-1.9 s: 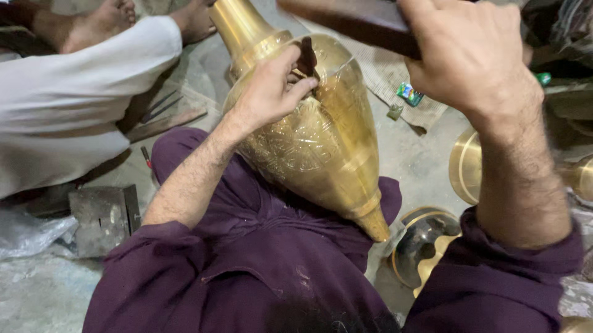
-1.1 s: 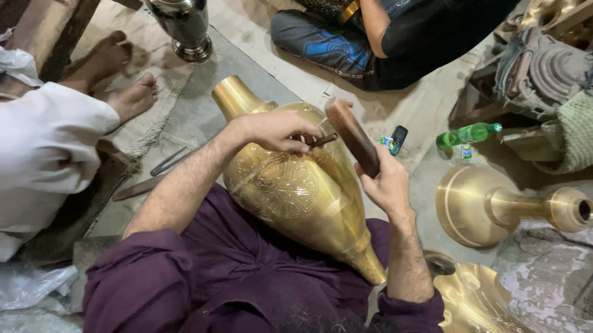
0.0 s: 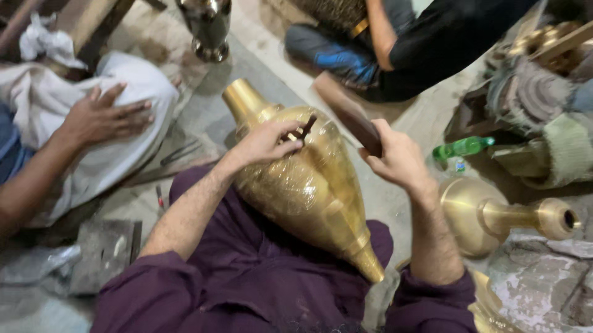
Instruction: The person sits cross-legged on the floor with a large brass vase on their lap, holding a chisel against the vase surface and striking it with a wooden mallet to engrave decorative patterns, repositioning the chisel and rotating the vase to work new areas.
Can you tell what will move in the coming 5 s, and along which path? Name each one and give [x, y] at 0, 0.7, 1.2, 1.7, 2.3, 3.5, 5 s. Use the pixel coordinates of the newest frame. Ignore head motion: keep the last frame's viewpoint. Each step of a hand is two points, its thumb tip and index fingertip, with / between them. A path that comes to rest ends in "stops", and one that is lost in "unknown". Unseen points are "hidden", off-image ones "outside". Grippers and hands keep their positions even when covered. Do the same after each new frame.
small dark metal chisel: [307, 128] [298, 127] [303, 125] [286, 135] [301, 128] [323, 141] [293, 132]
flat wooden mallet stick: [352, 117] [371, 121] [383, 111] [321, 93] [365, 91] [367, 140] [348, 115]
left hand: [307, 144]/[314, 124] [298, 140]/[300, 118] [304, 138]/[303, 115] [291, 150]/[286, 137] [301, 141]/[304, 121] [310, 152]/[331, 134] [294, 145]/[292, 125]
right hand: [362, 147]/[372, 124] [374, 156]/[384, 139] [387, 134]/[398, 112] [355, 104]/[345, 82] [367, 116]/[379, 90] [364, 163]/[378, 147] [372, 127]/[368, 102]

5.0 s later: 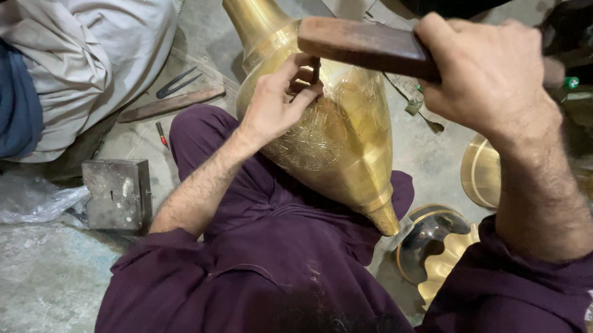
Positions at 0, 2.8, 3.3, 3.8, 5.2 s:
small dark metal chisel: [316, 70] [303, 81] [306, 74] [311, 67] [354, 86]
flat wooden mallet stick: [398, 51] [353, 45] [356, 30] [360, 15] [401, 91]
left hand: [317, 88]/[315, 59] [310, 88]/[299, 72] [312, 87]/[303, 62] [312, 84]/[310, 66] [342, 102]/[368, 79]
right hand: [429, 71]/[433, 31] [373, 35]/[354, 13] unknown

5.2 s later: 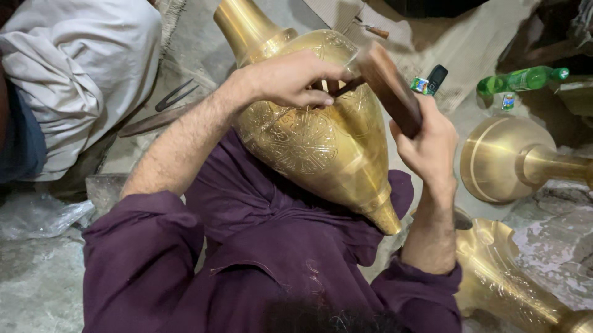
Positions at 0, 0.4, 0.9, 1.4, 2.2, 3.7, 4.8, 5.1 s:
small dark metal chisel: [345, 89] [355, 101] [355, 112] [357, 108] [350, 122] [343, 52] [349, 104] [359, 95]
flat wooden mallet stick: [391, 91] [395, 126] [390, 154] [400, 152] [425, 164] [404, 136] [401, 138] [406, 128]
left hand: [334, 104]/[358, 81] [332, 114]/[361, 100] [334, 117]/[367, 110] [333, 113]/[363, 110] [324, 122]/[355, 126] [332, 77]/[352, 52] [330, 112]/[361, 106] [340, 104]/[371, 95]
right hand: [396, 121]/[415, 100] [392, 147]/[412, 130] [368, 168]/[392, 156] [361, 185]/[378, 175] [355, 173]/[388, 163] [367, 169]/[382, 160] [370, 164]/[394, 148] [372, 161]/[399, 140]

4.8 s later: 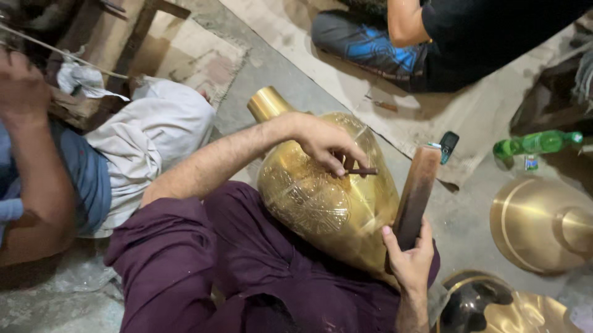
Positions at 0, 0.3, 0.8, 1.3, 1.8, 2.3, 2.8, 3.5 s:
large engraved brass vase: [329, 188] [329, 188] [329, 188] [329, 188] [330, 188] [328, 188] [328, 185] [325, 172]
small dark metal chisel: [359, 172] [367, 164] [337, 139] [314, 191] [228, 112] [252, 78] [252, 84] hidden
flat wooden mallet stick: [414, 202] [417, 192] [400, 208] [400, 215] [453, 274] [431, 272] [434, 273] hidden
left hand: [341, 179]/[370, 174] [350, 172]/[378, 164] [332, 159]/[346, 134] [321, 202]/[327, 175] [227, 96]/[231, 96] [255, 63]/[256, 66] [259, 70]/[252, 68] unknown
right hand: [386, 227]/[409, 211] [387, 224]/[412, 204] [377, 234]/[390, 220] [378, 235]/[387, 223] [423, 276]/[435, 266] [408, 287]/[416, 264] [404, 294]/[420, 273] [403, 292]/[411, 275]

